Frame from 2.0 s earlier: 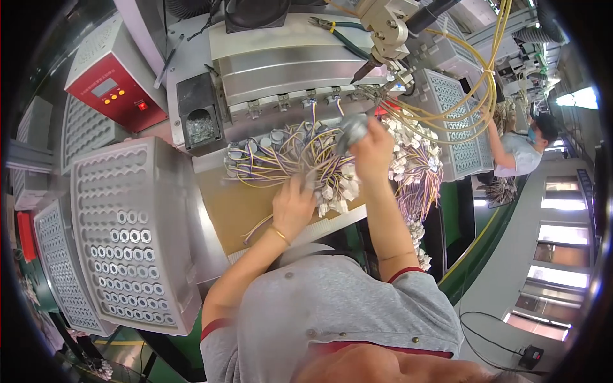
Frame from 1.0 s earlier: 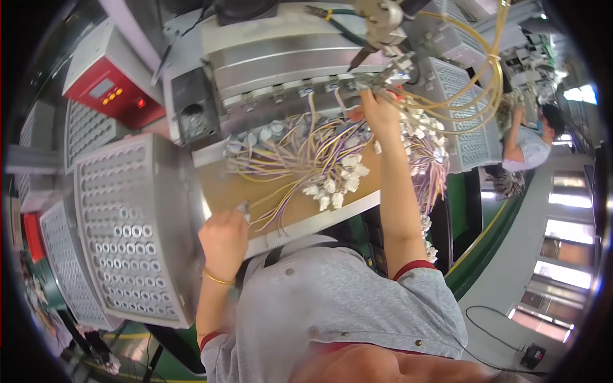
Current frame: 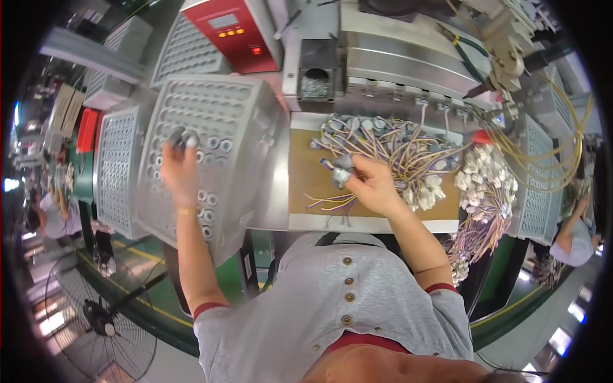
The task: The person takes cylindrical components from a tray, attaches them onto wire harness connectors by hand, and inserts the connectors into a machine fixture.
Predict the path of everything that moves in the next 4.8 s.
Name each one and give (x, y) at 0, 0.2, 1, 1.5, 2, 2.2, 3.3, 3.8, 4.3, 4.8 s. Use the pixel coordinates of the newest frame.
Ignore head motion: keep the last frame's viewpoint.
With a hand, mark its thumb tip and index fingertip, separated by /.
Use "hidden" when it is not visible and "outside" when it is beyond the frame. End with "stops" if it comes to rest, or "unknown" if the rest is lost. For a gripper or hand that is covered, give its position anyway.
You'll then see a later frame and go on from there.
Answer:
purple and yellow wire harness: (345, 170) (345, 172) (360, 180) (354, 172) (380, 143) (380, 141) (380, 123) stops
purple and yellow wire harness: hidden hidden hidden hidden (366, 186) (362, 183) (362, 178) (358, 177) (366, 172) (368, 172)
silver cylindrical component: (184, 142) (274, 167) (336, 182) (329, 163) (374, 104) (376, 106) (377, 93) stops
silver cylindrical component: hidden hidden hidden hidden hidden hidden hidden hidden (206, 144) (329, 171)
left hand: (195, 145)/(187, 135) (272, 172)/(268, 149) (332, 193)/(331, 169) (320, 166)/(329, 153) (347, 196)/(349, 192) (338, 193)/(338, 190) (314, 178)/(311, 172) (312, 185)/(314, 182) (212, 147)/(202, 143) (327, 180)/(327, 160)
right hand: (343, 174)/(337, 166) (342, 174)/(339, 168) (349, 183)/(354, 180) (344, 174)/(339, 167) (383, 114)/(381, 115) (385, 117)/(383, 120) (490, 127)/(499, 118) (433, 171)/(434, 159) (358, 171)/(357, 167) (355, 171)/(358, 170)

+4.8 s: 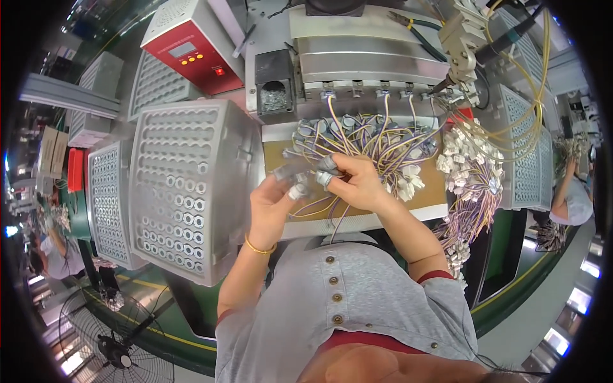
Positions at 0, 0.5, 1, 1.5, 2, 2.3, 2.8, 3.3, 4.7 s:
purple and yellow wire harness: (333, 174) (343, 179) (340, 171) (370, 155) (370, 138) (366, 135) (361, 120) stops
purple and yellow wire harness: hidden hidden hidden (355, 186) (319, 180) (317, 181) (326, 182) (337, 168) (342, 179)
silver cylindrical component: (300, 179) (318, 184) (315, 164) (363, 135) (368, 106) (361, 103) hidden hidden (357, 94)
silver cylindrical component: hidden hidden hidden hidden hidden hidden hidden (184, 163) (314, 185)
left hand: (298, 188)/(297, 168) (311, 196)/(310, 171) (309, 171)/(313, 157) (338, 206)/(339, 196) (280, 190)/(280, 177) (279, 188)/(280, 175) (290, 196)/(296, 183) (202, 167)/(190, 165) (308, 196)/(306, 172)
right hand: (325, 174)/(329, 173) (330, 183)/(338, 181) (331, 176)/(324, 169) (355, 142)/(357, 131) (372, 116)/(372, 119) (366, 108)/(365, 116) (325, 183)/(327, 176) (325, 174)/(323, 167) (326, 181)/(338, 181)

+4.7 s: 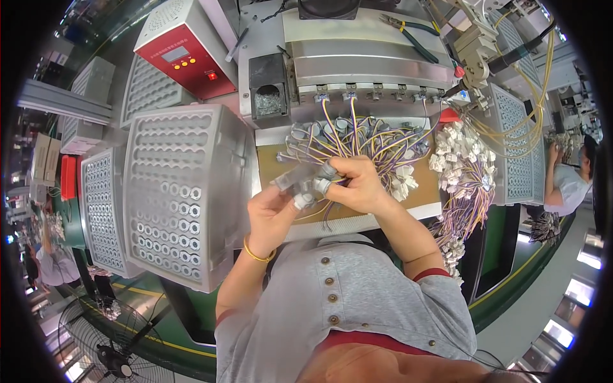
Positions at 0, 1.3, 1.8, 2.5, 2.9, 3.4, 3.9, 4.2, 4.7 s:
purple and yellow wire harness: (337, 180) (374, 134) (379, 116) stops
purple and yellow wire harness: hidden (339, 192) (308, 185) (338, 177) (343, 180) (346, 185) (367, 167) (408, 144) (398, 130)
silver cylindrical component: (309, 187) (375, 100) (376, 95) (376, 95) (376, 95) (376, 95) hidden hidden hidden
silver cylindrical component: hidden hidden hidden (171, 184) (312, 181) (324, 184) (358, 156) hidden hidden
left hand: (304, 198)/(301, 174) (314, 200)/(317, 192) (289, 186)/(292, 178) (181, 187)/(173, 179) (310, 191)/(309, 168) (320, 193)/(318, 173) (342, 193)/(343, 171) (341, 204)/(335, 192) (317, 205)/(320, 197)
right hand: (321, 182)/(333, 182) (381, 108)/(375, 109) (329, 180)/(328, 175) (332, 180)/(328, 173) (331, 182)/(333, 180) (337, 188)/(343, 186) (366, 161)/(364, 156) (416, 114)/(412, 117) (405, 102)/(396, 105)

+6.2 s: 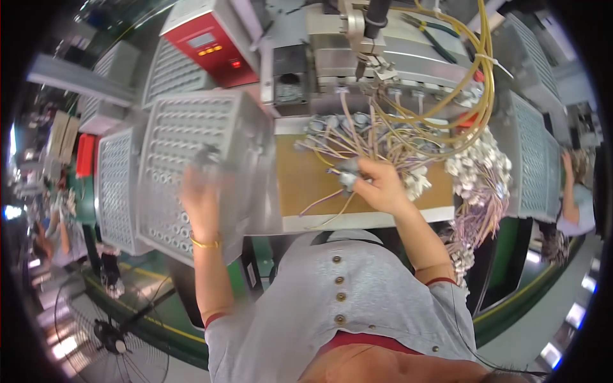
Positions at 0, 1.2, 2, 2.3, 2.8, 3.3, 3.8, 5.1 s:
purple and yellow wire harness: (356, 176) (370, 170) (432, 143) (431, 139) (433, 139) hidden hidden (444, 120)
purple and yellow wire harness: hidden hidden (362, 180) (351, 186) (329, 170) (305, 192) (331, 178) (389, 171)
silver cylindrical component: (211, 163) (350, 164) (447, 118) hidden hidden hidden hidden hidden
silver cylindrical component: hidden hidden hidden hidden hidden hidden (228, 169) (372, 164)
left hand: (217, 171)/(213, 156) (344, 172)/(346, 153) (341, 195)/(339, 194) (315, 203)/(315, 202) (277, 181)/(280, 172) (268, 194)/(270, 177) (230, 179)/(225, 159) (366, 174)/(375, 154)
right hand: (348, 179)/(345, 174) (352, 172)/(350, 165) (444, 117)/(442, 122) (443, 106)/(436, 105) (446, 106)/(439, 107) (324, 199)/(315, 188) (325, 181)/(321, 177) (375, 171)/(375, 166)

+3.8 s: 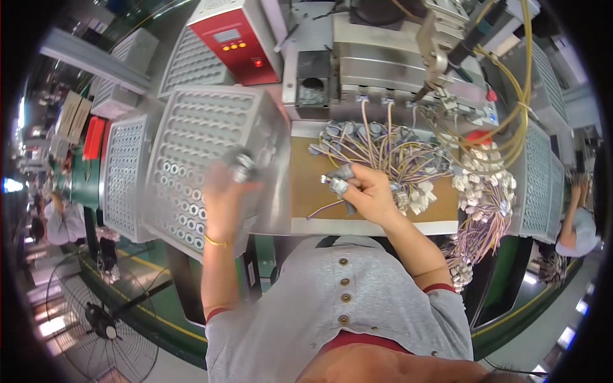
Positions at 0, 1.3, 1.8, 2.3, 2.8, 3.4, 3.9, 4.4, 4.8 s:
purple and yellow wire harness: (345, 182) (401, 180) (453, 162) (455, 155) hidden hidden hidden hidden hidden
purple and yellow wire harness: (324, 208) hidden hidden (356, 191) (325, 181) (353, 176) (341, 174) (354, 183) (342, 178)
silver cylindrical component: (243, 165) (386, 172) hidden hidden hidden hidden hidden hidden hidden
silver cylindrical component: hidden hidden hidden hidden hidden (156, 163) (275, 178) (330, 183) (323, 168)
left hand: (245, 174)/(241, 154) (379, 181)/(389, 162) (378, 200)/(382, 179) (344, 201)/(344, 193) (287, 186)/(290, 178) (171, 165)/(163, 162) (272, 176)/(274, 160) (327, 191)/(326, 170) (311, 173)/(318, 164)
right hand: (339, 184)/(335, 180) (388, 179)/(388, 174) (475, 137)/(471, 138) (473, 122)/(463, 122) (468, 145)/(465, 145) (348, 183)/(341, 179) (336, 173)/(334, 170) (343, 182)/(348, 181) (331, 182)/(335, 178)

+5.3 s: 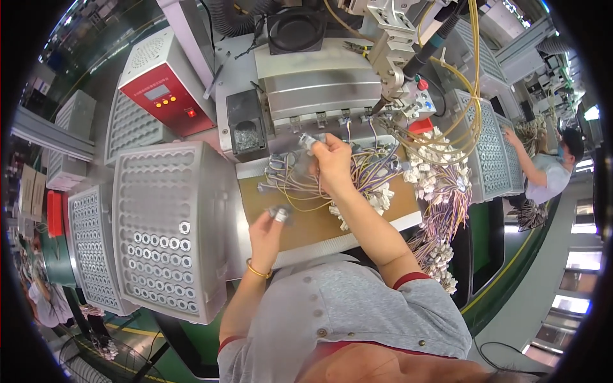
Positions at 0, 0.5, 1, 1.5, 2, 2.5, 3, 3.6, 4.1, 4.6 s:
purple and yellow wire harness: (321, 168) (308, 161) (300, 155) stops
silver cylindrical component: (305, 140) (298, 130) (295, 129) (295, 129) (295, 129) (295, 129) (295, 129) hidden hidden hidden
left hand: (281, 216)/(285, 208) (291, 226)/(290, 221) (287, 226)/(283, 217) (300, 239)/(314, 230) (309, 247)/(312, 236) (304, 236)/(293, 212) (286, 229)/(279, 214) stops
right hand: (310, 147)/(309, 147) (306, 131)/(301, 135) (319, 205)/(309, 197) (313, 221)/(299, 217) (317, 231)/(303, 227) (315, 233)/(301, 233) (302, 247)/(302, 237) (302, 260)/(301, 251) (305, 266)/(303, 258) (302, 261)/(296, 254)

